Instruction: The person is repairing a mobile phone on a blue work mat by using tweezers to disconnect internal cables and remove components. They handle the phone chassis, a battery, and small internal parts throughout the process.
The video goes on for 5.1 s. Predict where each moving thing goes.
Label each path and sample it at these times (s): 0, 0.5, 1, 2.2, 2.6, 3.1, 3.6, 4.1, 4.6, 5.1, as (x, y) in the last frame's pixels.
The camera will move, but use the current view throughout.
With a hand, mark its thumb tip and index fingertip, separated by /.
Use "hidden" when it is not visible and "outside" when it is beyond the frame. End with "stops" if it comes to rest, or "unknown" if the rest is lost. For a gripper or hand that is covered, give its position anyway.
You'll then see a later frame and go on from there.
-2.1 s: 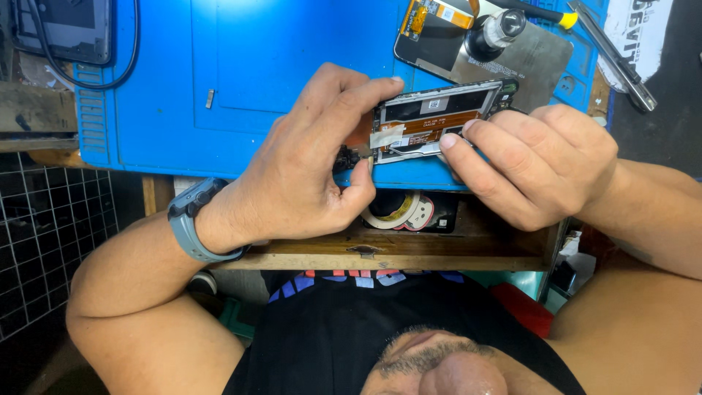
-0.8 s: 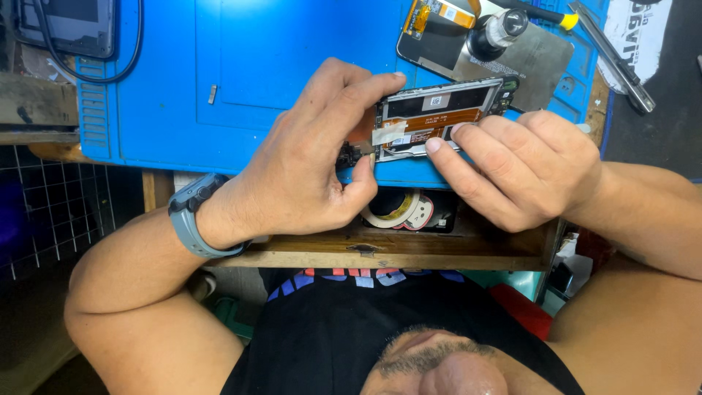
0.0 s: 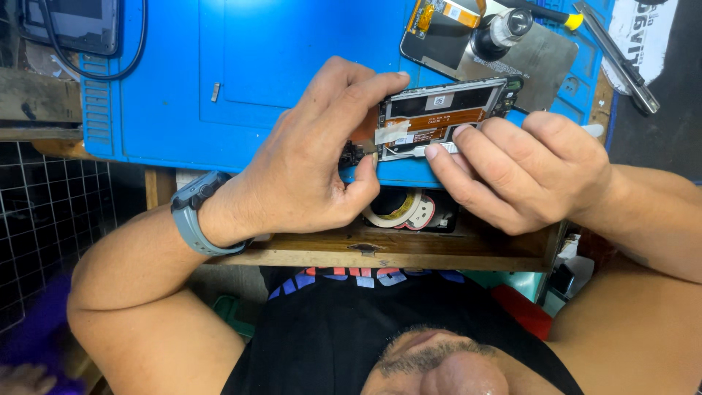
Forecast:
opened phone chassis with orange flex cable: (427, 120) (422, 129) (428, 135) (428, 126) (417, 128) (426, 118) stops
curved metal tweezers: (483, 143) (541, 144) (541, 242) (489, 220) (490, 221) (447, 215) (443, 212) stops
left hand: (365, 157)/(392, 83) (376, 172)/(397, 86) (383, 183)/(402, 94) (388, 175)/(394, 79) (379, 178)/(380, 87) (387, 171)/(394, 81) (387, 169)/(394, 80) (388, 169)/(392, 80) stops
right hand: (459, 146)/(435, 139) (547, 160)/(539, 152) (504, 256)/(516, 207) (468, 217)/(469, 188) (460, 214)/(460, 200) (432, 212)/(428, 199) (426, 211)/(428, 197) stops

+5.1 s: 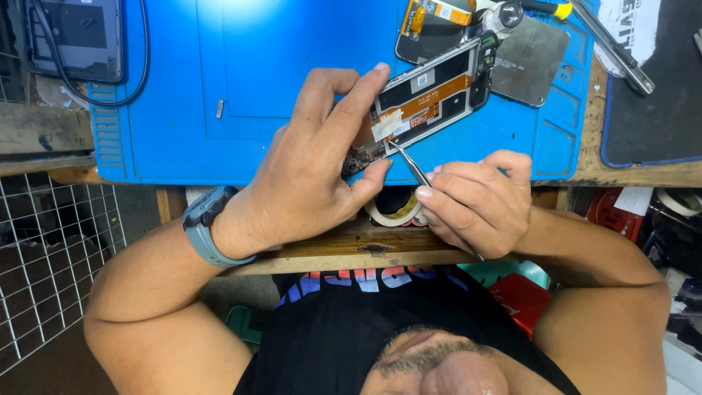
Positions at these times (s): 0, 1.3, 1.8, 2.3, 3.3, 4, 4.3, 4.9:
opened phone chassis with orange flex cable: (416, 111) (416, 110) (416, 110) (415, 110) (416, 109) (406, 122) (409, 125) (412, 136)
curved metal tweezers: (438, 201) (436, 201) (436, 202) (436, 203) (438, 204) (544, 162) (588, 136) (558, 50)
phone display panel with metal back: (483, 47) (483, 47) (483, 47) (483, 47) (483, 47) (483, 47) (483, 47) (497, 54)
small bottle with black cap: (500, 20) (500, 20) (500, 20) (500, 20) (500, 20) (500, 20) (500, 20) (522, 36)
left hand: (384, 166)/(376, 76) (381, 166)/(378, 74) (380, 165)/(376, 74) (380, 167)/(376, 76) (380, 166)/(378, 74) (369, 179)/(372, 82) (371, 177)/(371, 83) (368, 188)/(379, 98)
right hand: (422, 201)/(423, 188) (428, 201)/(416, 191) (426, 201)/(415, 193) (428, 202)/(415, 194) (435, 203)/(416, 203) (483, 249)/(521, 160) (552, 220)/(569, 124) (511, 107)/(565, 35)

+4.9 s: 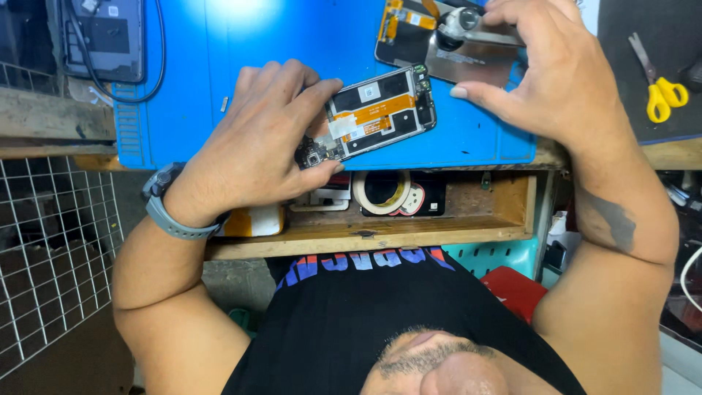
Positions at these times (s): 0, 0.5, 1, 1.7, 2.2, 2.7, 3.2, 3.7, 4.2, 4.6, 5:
opened phone chassis with orange flex cable: (367, 118) (364, 115) (365, 105) (368, 91) (362, 88) stops
curved metal tweezers: (494, 38) (476, 31) (470, 77) (461, 150) (417, 159) (407, 159) (407, 154) (407, 154) (406, 157) (405, 157) (410, 153)
phone display panel with metal back: (450, 46) (451, 26) (449, 6) (442, 11) stops
small bottle with black cap: (458, 26) (445, 5) hidden hidden hidden hidden hidden hidden hidden hidden hidden
left hand: (331, 168)/(335, 84) (330, 161)/(336, 73) (334, 147)/(331, 61) (333, 139)/(314, 94) (333, 146)/(328, 111) (333, 143)/(332, 110) (335, 142)/(334, 111) (333, 142)/(334, 113) stops
right hand: (461, 93)/(495, 24) (471, 65)/(493, 28) (552, 36)/(549, 3) (445, 163)/(440, 143) (402, 167)/(401, 151) (395, 170)/(394, 151) (394, 162)/(393, 148) (393, 162)/(394, 146) (394, 166)/(394, 147) (391, 166)/(392, 147) (399, 161)/(401, 142)

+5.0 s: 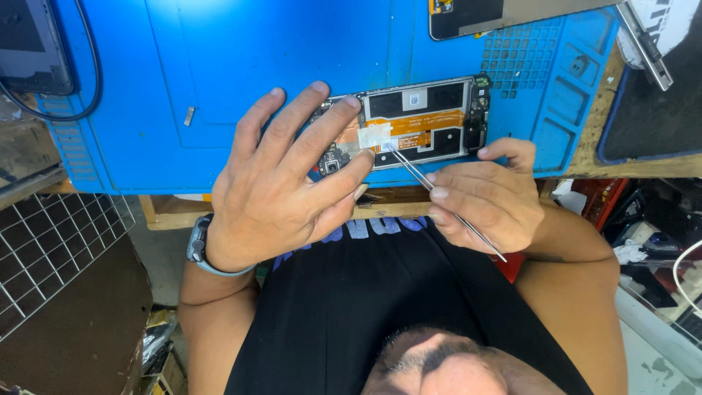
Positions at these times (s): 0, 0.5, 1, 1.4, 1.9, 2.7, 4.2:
opened phone chassis with orange flex cable: (400, 125) (401, 128) (401, 131) (401, 131) (400, 131) (405, 139) (442, 145)
curved metal tweezers: (448, 203) (445, 206) (445, 207) (446, 209) (444, 209) (499, 215) (538, 157)
left hand: (355, 187)/(365, 155) (355, 189)/(365, 158) (357, 190)/(364, 160) (360, 194)/(362, 160) (365, 193)/(364, 159) (365, 183)/(362, 136) (410, 208)/(417, 162)
right hand: (431, 203)/(440, 193) (428, 207)/(438, 197) (428, 211)/(439, 200) (428, 211)/(439, 201) (427, 208)/(434, 201) (475, 239)/(492, 220) (485, 168)/(478, 147)

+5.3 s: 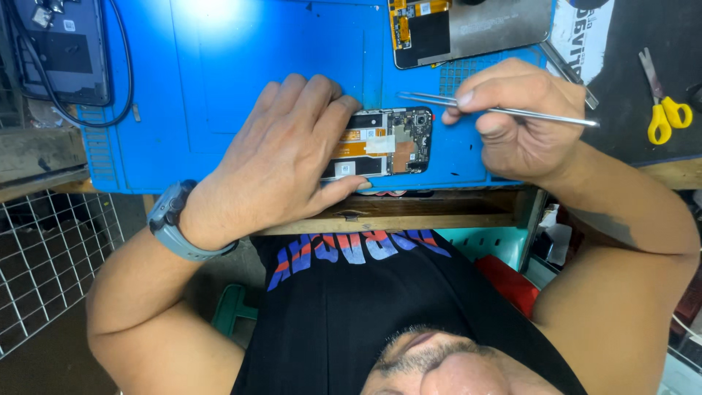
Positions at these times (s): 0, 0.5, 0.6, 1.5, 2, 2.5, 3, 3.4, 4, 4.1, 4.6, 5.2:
opened phone chassis with orange flex cable: (353, 144) (354, 136) (354, 135) (356, 112) (357, 130) (358, 131) (361, 130) (358, 125) (360, 121) stops
curved metal tweezers: (499, 110) (490, 113) (489, 114) (295, 78) (356, 200) (367, 192) (348, 132) (346, 123) (341, 117) (342, 116) (344, 115) (348, 114)
left hand: (360, 184)/(349, 100) (361, 178)/(350, 90) (362, 180)/(352, 84) (341, 105)/(352, 104) (352, 200)/(358, 150) (361, 188)/(372, 130) (333, 147)/(332, 113) (318, 141)/(327, 108) (316, 133)/(328, 96) (315, 133)/(329, 96) (316, 130)/(330, 96) (318, 130)/(336, 93)
right hand: (478, 124)/(473, 94) (468, 129)/(470, 103) (470, 131)/(468, 101) (415, 182)/(421, 141) (406, 200)/(393, 132) (399, 203)/(390, 132) (406, 205)/(395, 132) (407, 199)/(396, 133) (408, 193)/(406, 124) (406, 191)/(406, 121) (401, 189)/(405, 118) (399, 193)/(406, 118)

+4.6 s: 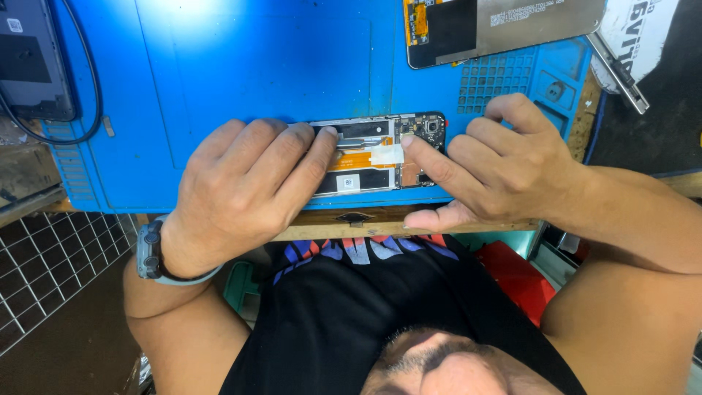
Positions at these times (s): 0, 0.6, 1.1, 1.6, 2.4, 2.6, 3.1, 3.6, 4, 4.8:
right hand: (405, 216)/(411, 139) (403, 220)/(412, 139) (406, 224)/(411, 141) (401, 221)/(410, 139) (406, 221)/(411, 143) (402, 219)/(413, 142) (404, 222)/(412, 141) (410, 226)/(397, 145) stops

